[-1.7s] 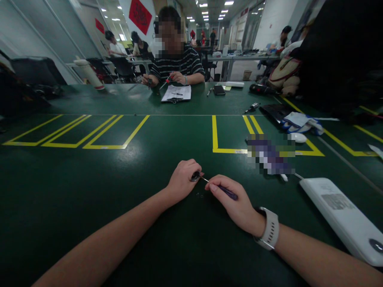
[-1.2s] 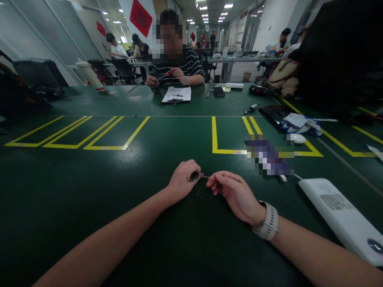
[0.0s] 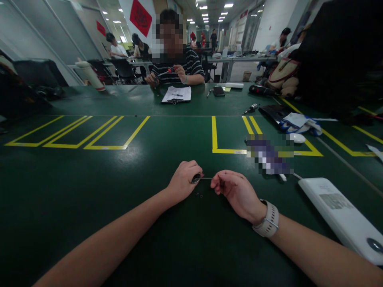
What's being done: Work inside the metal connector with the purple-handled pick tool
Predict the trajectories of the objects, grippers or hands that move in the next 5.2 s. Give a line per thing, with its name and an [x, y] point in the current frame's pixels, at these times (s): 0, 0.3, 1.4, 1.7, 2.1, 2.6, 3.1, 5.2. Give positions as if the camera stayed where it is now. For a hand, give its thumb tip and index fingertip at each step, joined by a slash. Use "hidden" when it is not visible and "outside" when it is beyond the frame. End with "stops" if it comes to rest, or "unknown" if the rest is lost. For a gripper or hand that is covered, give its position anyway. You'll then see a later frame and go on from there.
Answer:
purple-handled pick tool: [212, 179] [213, 180] [222, 182] [222, 180] [224, 175] [231, 170] [229, 171] hidden
cylindrical metal connector: [196, 178] [195, 177] [195, 177] [195, 176] [196, 179] hidden hidden [185, 127]
left hand: [201, 175]/[199, 180] [201, 174]/[198, 179] [202, 176]/[199, 180] [201, 176]/[198, 178] [199, 184]/[202, 177] [212, 199]/[205, 188] [201, 163]/[199, 164] [222, 157]/[226, 148]
right hand: [218, 175]/[215, 181] [220, 175]/[218, 182] [222, 177]/[222, 184] [226, 175]/[226, 182] [228, 171]/[229, 177] [234, 165]/[236, 169] [231, 165]/[233, 170] [237, 119]/[236, 115]

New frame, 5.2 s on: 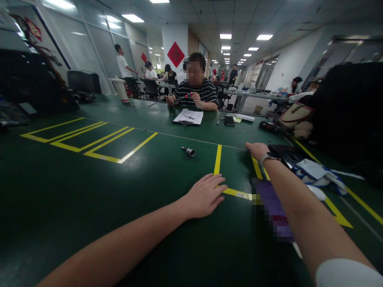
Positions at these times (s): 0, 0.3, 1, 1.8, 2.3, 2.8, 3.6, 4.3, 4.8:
purple-handled pick tool: hidden hidden [192, 209] [236, 225] [221, 258] [213, 257] [210, 249] [209, 248] [214, 256]
cylindrical metal connector: hidden hidden [181, 253] [182, 229] [179, 223] [182, 233] [182, 233] [183, 236] [184, 231]
left hand: [224, 200]/[230, 189] [214, 185]/[218, 181] [176, 217]/[181, 206] [187, 225]/[191, 210] [198, 216]/[192, 213] [199, 221]/[191, 225] [199, 221]/[192, 225] [199, 223]/[191, 229] [197, 217]/[191, 224]

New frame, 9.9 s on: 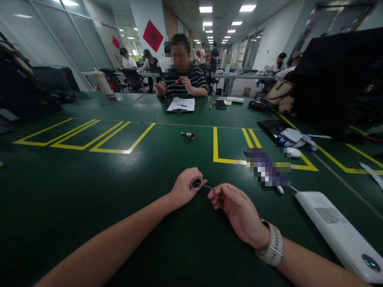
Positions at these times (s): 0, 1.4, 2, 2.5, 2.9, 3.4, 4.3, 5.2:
left hand: [206, 180]/[199, 186] [206, 183]/[201, 188] [206, 182]/[201, 187] [207, 182]/[201, 186] [208, 184]/[201, 187] [205, 188]/[201, 182] [202, 189]/[208, 174] [200, 187]/[206, 172]

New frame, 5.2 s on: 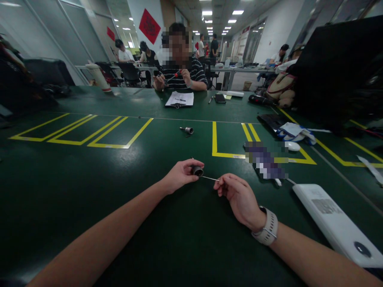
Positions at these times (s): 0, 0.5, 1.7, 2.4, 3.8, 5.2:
purple-handled pick tool: [218, 180] [219, 185] [220, 193] [220, 195] [212, 183] [214, 179]
cylindrical metal connector: [197, 171] [198, 171] [197, 176] [194, 177] [194, 175] [188, 168]
left hand: [199, 180]/[205, 166] [199, 178]/[205, 166] [199, 178]/[205, 168] [206, 181]/[199, 179] [201, 175]/[196, 178] [192, 169]/[191, 171]
right hand: [223, 177]/[221, 184] [218, 181]/[214, 189] [211, 192]/[205, 193] [212, 194]/[206, 199] [217, 181]/[212, 186] [222, 178]/[217, 182]

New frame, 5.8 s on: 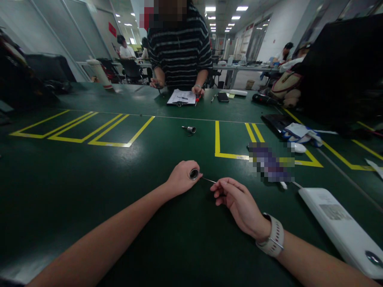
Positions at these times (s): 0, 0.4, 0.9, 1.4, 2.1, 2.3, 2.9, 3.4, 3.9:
purple-handled pick tool: [218, 183] [220, 183] [219, 197] [217, 196] [223, 191] [216, 183] [219, 186] [222, 187] [215, 181]
right hand: [222, 181]/[218, 186] [226, 183]/[223, 185] [211, 197]/[208, 193] [209, 198]/[206, 196] [216, 190]/[209, 192] [219, 183]/[212, 185] [218, 185]/[211, 187] [217, 187]/[209, 185] [222, 180]/[214, 181]

